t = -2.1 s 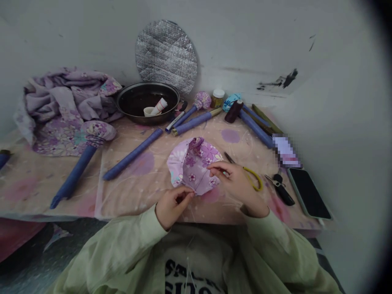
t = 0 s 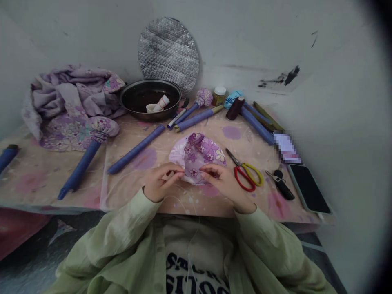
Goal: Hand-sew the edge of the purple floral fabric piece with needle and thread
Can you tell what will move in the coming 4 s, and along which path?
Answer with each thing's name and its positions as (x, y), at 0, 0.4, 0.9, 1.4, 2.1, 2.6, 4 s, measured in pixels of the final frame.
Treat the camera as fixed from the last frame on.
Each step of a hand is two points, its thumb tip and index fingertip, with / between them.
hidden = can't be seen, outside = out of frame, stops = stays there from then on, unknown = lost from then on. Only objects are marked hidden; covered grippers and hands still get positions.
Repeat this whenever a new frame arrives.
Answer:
sewing needle with dark thread: (197, 171) (199, 171) (195, 172) (197, 171) (201, 170) (198, 175) (200, 186)
left hand: (184, 173)/(183, 172) (198, 185)/(197, 186) (199, 180)/(196, 183) (200, 179)/(198, 183) (196, 177)/(196, 182) (196, 177)/(195, 182) (189, 191)/(190, 192)
right hand: (200, 174)/(199, 172) (200, 172)/(199, 171) (198, 172)/(197, 171) (200, 172)/(197, 172) (203, 171)/(201, 171) (198, 175)/(196, 178) (204, 185)/(201, 187)

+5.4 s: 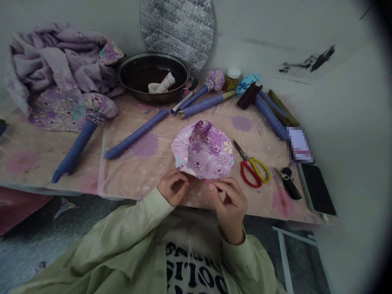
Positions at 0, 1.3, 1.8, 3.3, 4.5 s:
sewing needle with dark thread: (208, 184) (206, 189) (210, 189) (211, 190) (223, 189)
left hand: (188, 182)/(188, 185) (197, 181)/(199, 182) (199, 181)/(199, 178) (197, 177)/(196, 180) (198, 179)/(196, 180)
right hand: (212, 185)/(208, 186) (211, 190)/(208, 192) (213, 191)/(211, 193) (214, 191)/(212, 193) (227, 191)/(225, 194)

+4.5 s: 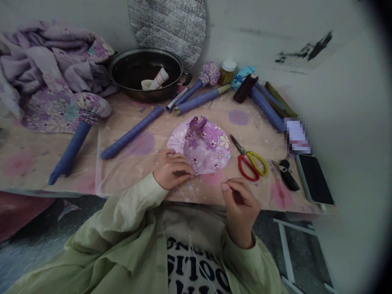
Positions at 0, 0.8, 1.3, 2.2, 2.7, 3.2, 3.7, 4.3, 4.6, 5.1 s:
sewing needle with dark thread: (220, 184) (214, 179) (214, 186) (215, 188) (209, 192) (210, 191) (210, 193) (212, 195) (218, 194) (225, 196)
left hand: (195, 175)/(193, 176) (197, 170)/(196, 171) (194, 171)/(194, 172) (194, 173)/(196, 172) (196, 172)/(196, 172) (196, 173)/(197, 173) (192, 175)/(196, 175) (190, 177)/(197, 174) (190, 177)/(196, 174) (188, 179)/(191, 174)
right hand: (223, 185)/(222, 188) (227, 175)/(223, 178) (229, 179)/(225, 182) (228, 181)/(224, 185) (220, 184)/(216, 191) (220, 185)/(217, 190) (222, 187)/(218, 193) (224, 189)/(220, 193) (230, 188)/(226, 194) (242, 188)/(237, 196)

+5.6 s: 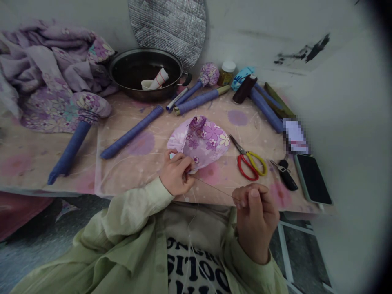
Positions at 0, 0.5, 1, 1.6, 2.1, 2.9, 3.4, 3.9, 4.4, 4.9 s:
round purple floral fabric piece: (198, 144) (197, 144) (198, 144) (200, 144) (202, 141) (206, 145) stops
red and yellow scissors: (247, 158) (247, 158) (247, 158) (247, 158) (247, 158) (247, 158) (247, 158) (249, 158) (253, 163) (254, 197)
sewing needle with dark thread: (232, 196) (235, 196) (238, 193) (249, 188) (246, 199) (246, 177) (215, 134) (210, 145) (206, 144) (203, 143)
left hand: (187, 177)/(189, 172) (186, 176)/(189, 172) (187, 177)/(189, 172) (193, 169)/(194, 169) (199, 160)/(199, 160) (206, 179)/(214, 172) (212, 155)/(208, 159) (214, 146)/(209, 148) (208, 143)/(205, 146) (204, 140)/(202, 145)
right hand: (251, 188)/(246, 196) (256, 188)/(252, 196) (260, 186)/(256, 193) (274, 178)/(271, 188) (273, 197)/(268, 203) (274, 166)/(268, 170) (220, 118)/(220, 123) (249, 159)/(252, 163) (253, 169)/(250, 170) (271, 198)/(239, 198)

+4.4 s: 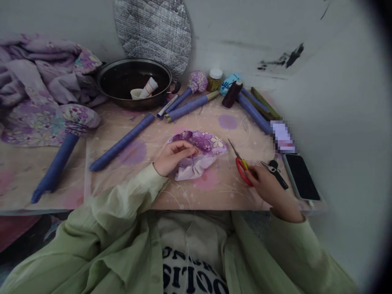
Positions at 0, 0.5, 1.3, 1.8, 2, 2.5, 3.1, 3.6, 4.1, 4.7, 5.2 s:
red and yellow scissors: (243, 167) (242, 204) (204, 221) (201, 212) (200, 210) (199, 208) (199, 207) (200, 206) (244, 185) (245, 169) (256, 173)
sewing needle with dark thread: (196, 151) (193, 150) (191, 151) (191, 152) (191, 152) (191, 153) (190, 153) (189, 154) (186, 151) (195, 123) (235, 127)
left hand: (197, 150)/(195, 153) (193, 148)/(192, 152) (193, 151)/(190, 155) (193, 153)/(190, 157) (193, 153)/(190, 157) (191, 154)/(189, 159) (190, 156)/(186, 160) (188, 155)/(185, 161) (189, 151)/(186, 157) (206, 112)/(204, 126) (239, 102)/(257, 103)
right hand: (244, 172)/(242, 173) (259, 202)/(230, 203) (220, 209)/(191, 229) (217, 197)/(186, 216) (216, 193)/(186, 213) (214, 192)/(186, 211) (214, 192)/(187, 211) (213, 192)/(188, 211) (235, 187)/(235, 188) (247, 164)/(247, 165) (243, 140)/(231, 144)

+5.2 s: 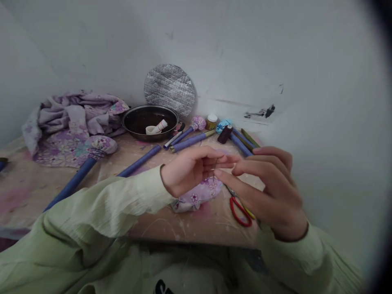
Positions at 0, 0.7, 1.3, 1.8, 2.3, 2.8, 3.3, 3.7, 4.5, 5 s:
sewing needle with dark thread: (219, 169) (225, 163) (210, 138) (207, 141) (208, 143) (204, 142) (210, 144) (210, 143) (219, 143) (214, 141)
left hand: (222, 154)/(227, 159) (223, 148)/(224, 151) (207, 130)/(206, 134) (209, 138)/(208, 141) (209, 143)/(207, 146) (203, 137)/(202, 143) (210, 143)/(214, 143) (210, 142)/(210, 146) (220, 146)/(220, 145) (216, 141)/(213, 144)
right hand: (225, 177)/(216, 179) (227, 164)/(224, 170) (214, 140)/(220, 136) (203, 147)/(203, 146) (199, 150)/(198, 152) (207, 144)/(209, 148) (211, 141)/(212, 147) (210, 142)/(211, 147) (221, 138)/(219, 141) (217, 141)/(216, 140)

